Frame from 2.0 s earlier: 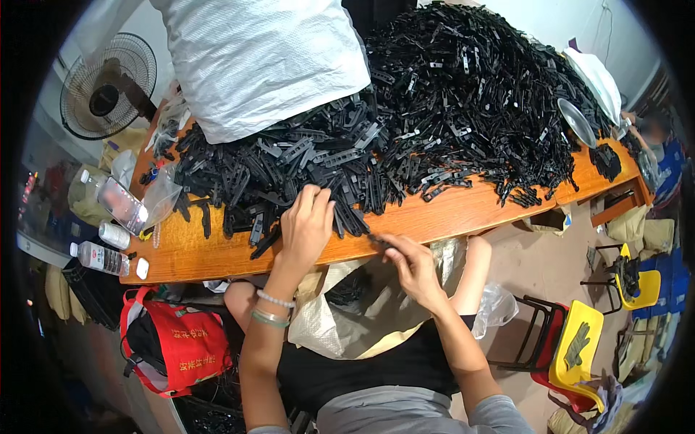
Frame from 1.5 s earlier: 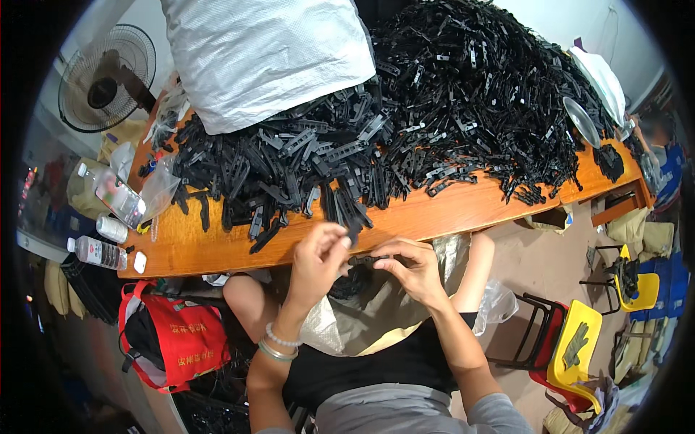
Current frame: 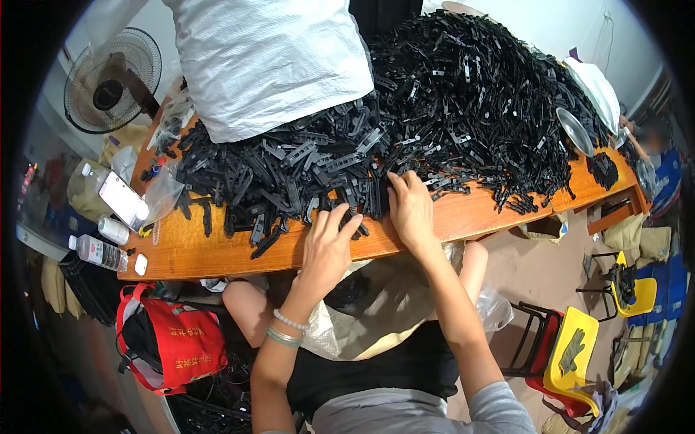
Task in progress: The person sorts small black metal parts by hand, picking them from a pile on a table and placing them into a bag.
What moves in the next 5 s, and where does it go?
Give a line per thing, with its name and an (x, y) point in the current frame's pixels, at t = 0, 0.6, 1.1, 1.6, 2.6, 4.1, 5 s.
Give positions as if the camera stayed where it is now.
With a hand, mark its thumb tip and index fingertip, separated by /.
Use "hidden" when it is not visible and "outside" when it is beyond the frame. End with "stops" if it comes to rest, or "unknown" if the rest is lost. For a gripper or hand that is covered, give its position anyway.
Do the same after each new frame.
small black clip: hidden (410, 203) (389, 258) (391, 269) hidden hidden hidden
long black slotted part: hidden hidden (383, 233) (374, 267) hidden hidden hidden
small black clip: hidden hidden (377, 220) (377, 220) (379, 233) (377, 276) hidden
long black slotted part: hidden hidden hidden hidden hidden (367, 273) (356, 301)
left hand: (348, 233)/(354, 217) (367, 232)/(380, 217) (374, 234)/(374, 230) (375, 275)/(372, 253) (324, 231)/(327, 223) (372, 287)/(370, 260) (366, 292)/(364, 281)
right hand: (393, 189)/(391, 174) (412, 208)/(414, 202) (401, 260)/(399, 251) (388, 268)/(392, 249) (372, 233)/(379, 224) (378, 280)/(378, 264) (390, 267)/(389, 256)

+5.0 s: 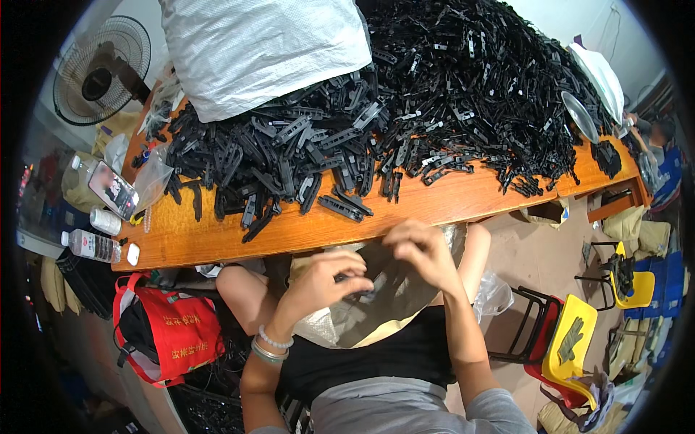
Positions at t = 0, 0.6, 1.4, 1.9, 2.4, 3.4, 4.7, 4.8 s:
small black clip: (395, 187) (408, 195) (379, 261) (381, 272) (378, 281) hidden hidden hidden
long black slotted part: (340, 208) (334, 228) (363, 258) (365, 272) (364, 280) hidden hidden hidden
small black clip: hidden hidden (385, 184) (385, 184) (385, 184) (406, 194) (381, 261) (384, 260)
long black slotted part: (353, 202) (353, 202) (353, 202) (353, 202) (353, 202) (329, 199) (370, 261) (373, 260)
left hand: (365, 277)/(363, 265) (333, 228)/(329, 224) (368, 268)/(370, 246) (368, 280)/(366, 259) (368, 293)/(368, 273) (337, 203)/(335, 197) (372, 277)/(372, 252) (372, 275)/(369, 251)
right hand: (390, 250)/(389, 238) (410, 206)/(415, 200) (379, 263)/(380, 256) (374, 278)/(376, 251) (382, 274)/(381, 258) (418, 194)/(417, 189) (378, 268)/(375, 242) (380, 267)/(377, 241)

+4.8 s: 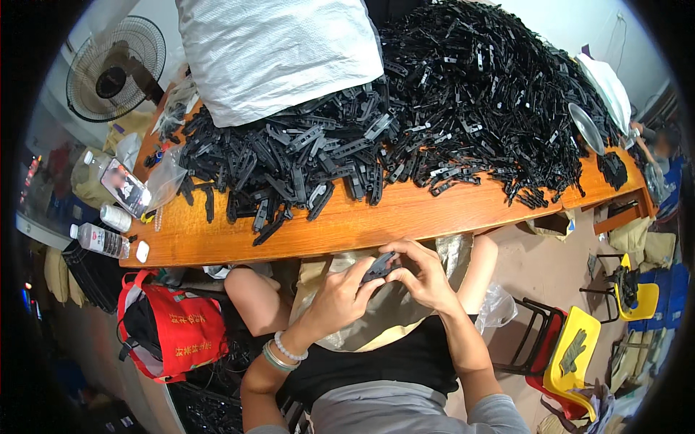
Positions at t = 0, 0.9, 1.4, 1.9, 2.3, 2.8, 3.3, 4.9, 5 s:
small black clip: hidden hidden hidden hidden (421, 219) (429, 215) (382, 278) (391, 291) (391, 291)
long black slotted part: hidden hidden hidden hidden hidden (350, 208) (380, 259) (378, 293) (379, 293)
left hand: (378, 281)/(375, 258) (379, 290)/(373, 268) (379, 190)/(380, 166) (358, 224)/(359, 210) (366, 204)/(373, 186) (354, 215)/(353, 196) (374, 273)/(382, 252) (374, 305)/(374, 280) (374, 305)/(375, 281)
right hand: (386, 274)/(384, 249) (385, 279)/(384, 266) (389, 164)/(392, 146) (407, 189)/(402, 171) (438, 217)/(429, 207) (434, 222)/(431, 213) (392, 274)/(389, 267) (383, 299)/(382, 278) (383, 298)/(382, 278)

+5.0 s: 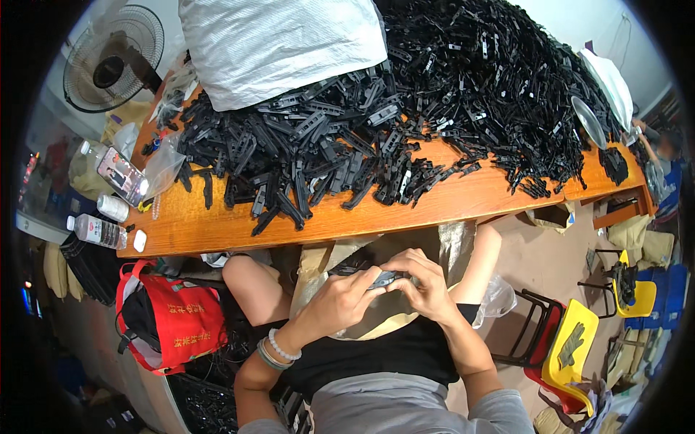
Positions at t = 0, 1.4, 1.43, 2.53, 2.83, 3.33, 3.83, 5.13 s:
small black clip: hidden (450, 173) (443, 177) (398, 259) (390, 268) (394, 266) hidden hidden
long black slotted part: hidden (352, 208) (348, 208) (387, 256) (377, 269) (379, 270) hidden hidden
small black clip: hidden hidden hidden hidden hidden hidden (442, 177) (383, 261)
left hand: (378, 292)/(379, 267) (349, 212)/(345, 205) (347, 211)/(345, 202) (393, 267)/(394, 252) (382, 279)/(385, 260) (381, 277)/(380, 258) (362, 180)/(360, 175) (374, 251)/(379, 234)
right hand: (387, 285)/(386, 264) (447, 182)/(448, 172) (445, 184)/(445, 174) (401, 262)/(401, 253) (391, 276)/(389, 252) (391, 269)/(395, 255) (447, 192)/(441, 180) (394, 262)/(392, 254)

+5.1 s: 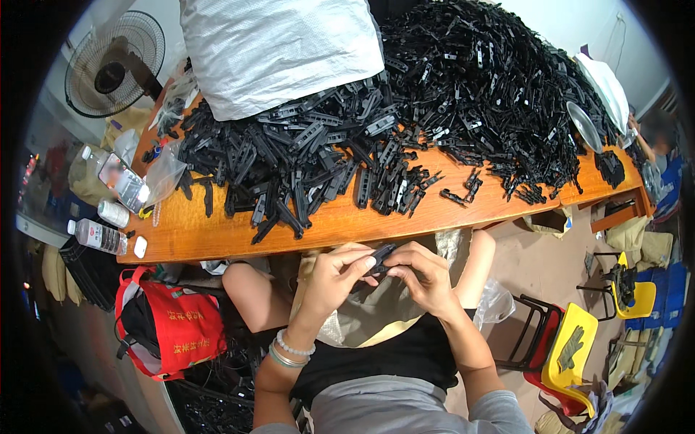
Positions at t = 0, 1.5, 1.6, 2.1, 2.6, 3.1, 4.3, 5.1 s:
clear plastic bag: (495, 303) (495, 303) (495, 303) (495, 303) (495, 303) (495, 303) (495, 303) (466, 295)
small black clip: hidden hidden hidden (427, 209) (391, 267) (388, 270) hidden hidden
long black slotted part: hidden hidden hidden hidden (378, 240) (377, 264) hidden hidden
left hand: (371, 259)/(376, 242) (361, 242)/(360, 234) (360, 202)/(358, 198) (363, 200)/(355, 197) (366, 247)/(370, 232) (380, 280)/(384, 256) (360, 305)/(356, 282) (343, 290)/(342, 275)
right hand: (391, 269)/(389, 262) (387, 276)/(386, 268) (411, 227)/(412, 218) (430, 222)/(431, 211) (397, 272)/(392, 262) (386, 277)/(391, 264) (430, 418)/outside (490, 317)/(488, 316)

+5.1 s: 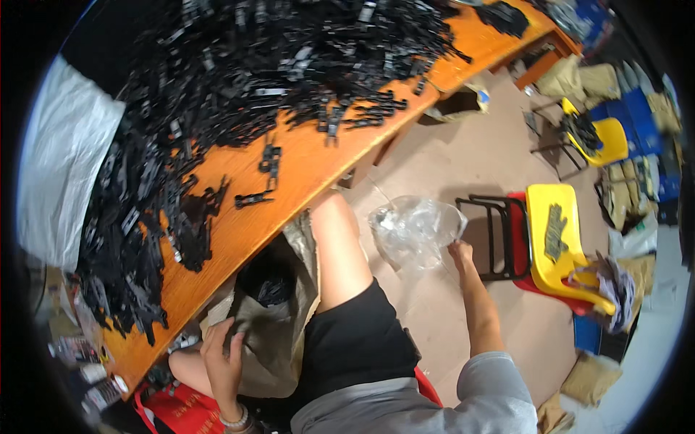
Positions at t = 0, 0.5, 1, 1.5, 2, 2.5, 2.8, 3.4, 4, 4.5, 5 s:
clear plastic bag: (417, 231) (434, 228) (365, 308) stops
small black clip: hidden hidden hidden hidden hidden hidden hidden hidden hidden (371, 132) (320, 189)
left hand: (239, 336)/(231, 322) (265, 325)/(258, 317) (247, 329)/(239, 320) (304, 232)/(306, 206) (327, 227)/(322, 201) (324, 225)/(334, 195) (323, 225)/(335, 201) (314, 224)/(337, 198) (307, 221)/(326, 194) (315, 214)/(305, 177) (304, 222)/(288, 190)
right hand: (455, 240)/(453, 240) (436, 240)/(444, 227) (353, 193)/(351, 187) (234, 88)/(237, 59) (205, 148)/(211, 121) (270, 79)/(271, 64) (234, 113)/(237, 93) (344, 95)/(338, 81) (366, 97)/(360, 82) (364, 137)/(367, 120) (330, 187)/(326, 172)

